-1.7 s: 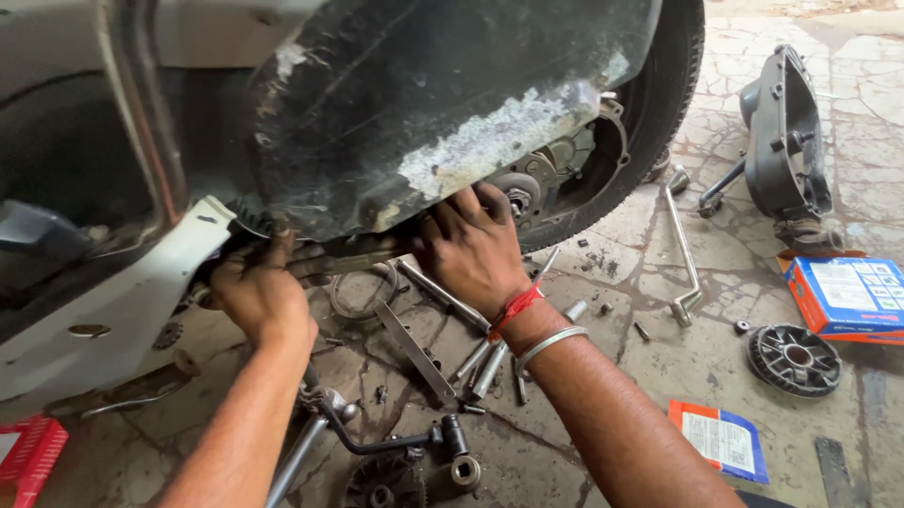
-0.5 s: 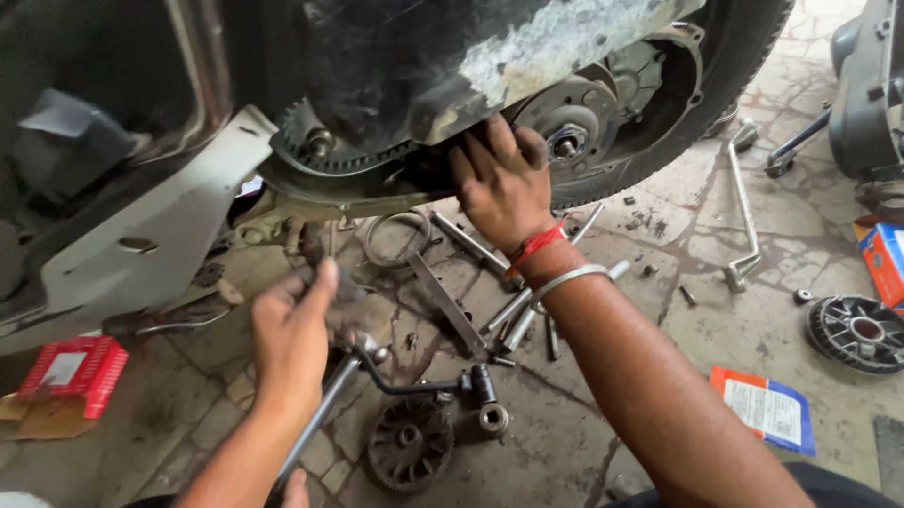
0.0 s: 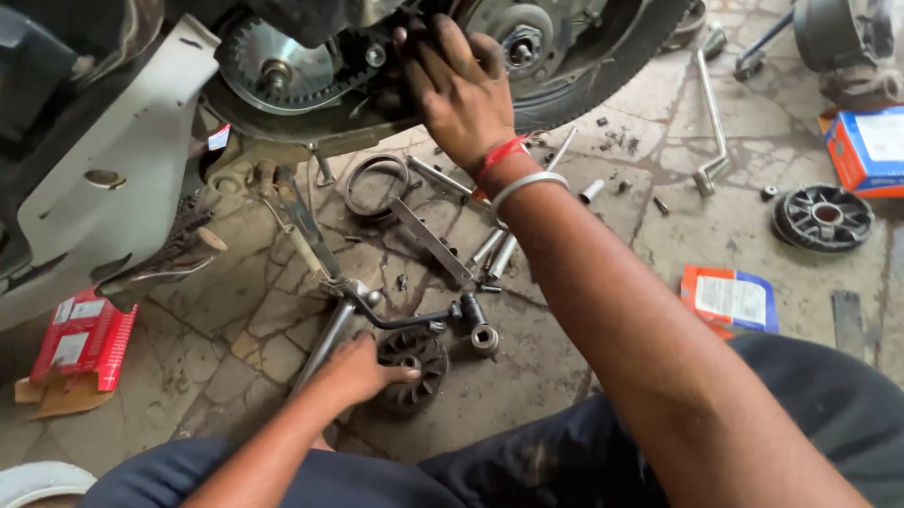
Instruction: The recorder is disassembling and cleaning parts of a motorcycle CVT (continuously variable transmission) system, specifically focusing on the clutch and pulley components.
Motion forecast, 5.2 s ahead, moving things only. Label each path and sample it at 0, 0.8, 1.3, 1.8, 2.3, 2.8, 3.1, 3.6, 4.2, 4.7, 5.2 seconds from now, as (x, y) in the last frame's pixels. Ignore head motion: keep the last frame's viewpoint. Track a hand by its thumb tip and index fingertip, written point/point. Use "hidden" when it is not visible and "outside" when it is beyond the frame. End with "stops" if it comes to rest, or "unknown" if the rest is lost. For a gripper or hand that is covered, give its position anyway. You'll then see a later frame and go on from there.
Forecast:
finned metal pulley plate with toothed rim: (410, 368) (411, 372) (410, 379) (367, 287) (301, 201) (323, 197) (309, 177) (263, 93) (265, 79) (279, 86) (267, 69)
left hand: (411, 374)/(364, 340) (419, 364)/(384, 346) (418, 382)/(387, 358) (368, 290)/(340, 273) (286, 205)/(295, 197) (322, 211)/(325, 197) (316, 207)/(319, 190) (273, 123)/(270, 110) (269, 95)/(250, 81) (280, 97)/(286, 93) (271, 82)/(270, 104)
right hand: (425, 79)/(398, 30) (421, 70)/(398, 20) (423, 68)/(404, 34) (421, 71)/(403, 41) (422, 71)/(406, 45) (419, 73)/(406, 47) (419, 73)/(405, 48) (420, 75)/(408, 53) stops

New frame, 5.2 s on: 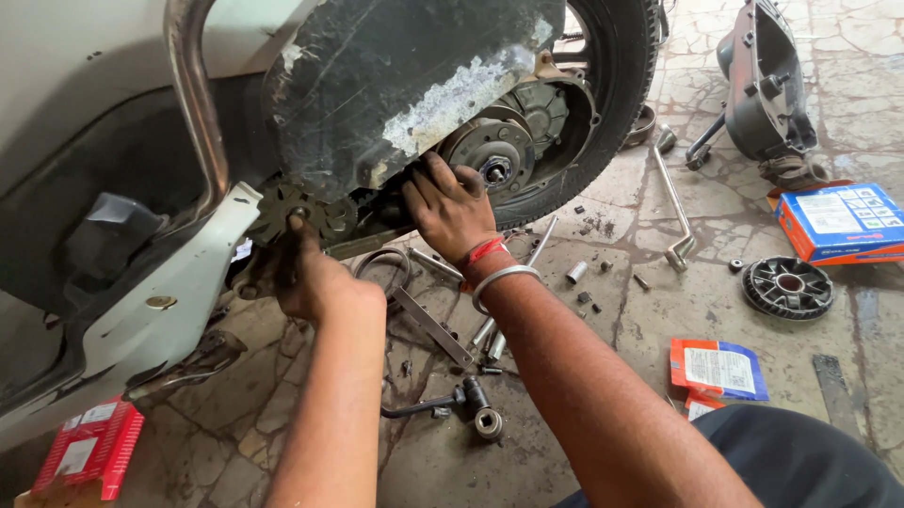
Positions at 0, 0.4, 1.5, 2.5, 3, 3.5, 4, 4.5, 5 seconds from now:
left hand: (297, 214)/(294, 229) (341, 223)/(264, 232) (328, 245)/(290, 228) (350, 233)/(283, 211) (334, 243)/(295, 224) (333, 240)/(293, 219) (334, 242)/(276, 208) (338, 247)/(266, 203) (340, 246)/(265, 204)

